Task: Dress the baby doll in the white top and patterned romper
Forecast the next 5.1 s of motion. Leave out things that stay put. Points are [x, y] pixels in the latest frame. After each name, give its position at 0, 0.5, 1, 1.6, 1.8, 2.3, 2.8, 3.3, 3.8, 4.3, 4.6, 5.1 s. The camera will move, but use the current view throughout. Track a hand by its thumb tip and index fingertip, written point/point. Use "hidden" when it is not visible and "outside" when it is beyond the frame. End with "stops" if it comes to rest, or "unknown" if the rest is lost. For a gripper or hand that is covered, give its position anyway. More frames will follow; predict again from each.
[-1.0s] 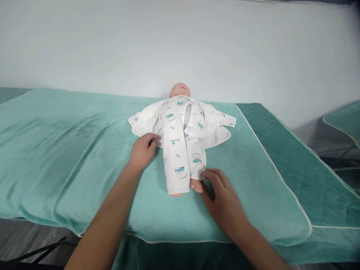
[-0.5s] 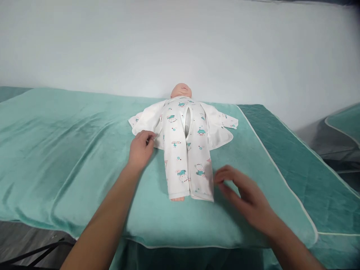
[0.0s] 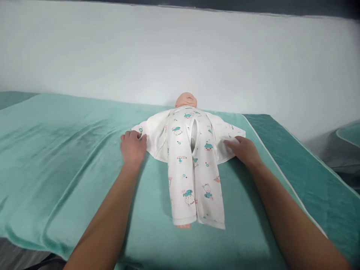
left hand: [145, 136]/[142, 139] [181, 123]/[184, 130] [186, 107]/[187, 111] [188, 106]/[189, 106] [188, 107]/[188, 107] [185, 107]/[185, 109] [182, 112]/[186, 115] [184, 111]/[185, 112] [186, 112]/[183, 113] [186, 114]/[182, 115] [185, 112]/[188, 108] [182, 111]/[188, 111]
right hand: [225, 139]/[231, 145] [211, 112]/[212, 122] [195, 107]/[198, 111] [193, 107]/[192, 107] [192, 108]/[190, 108] [190, 109]/[189, 110] [189, 114]/[189, 114] [186, 113]/[187, 111] [185, 115]/[186, 111] [191, 111]/[189, 112] [191, 113]/[191, 111] [193, 114]/[189, 115]

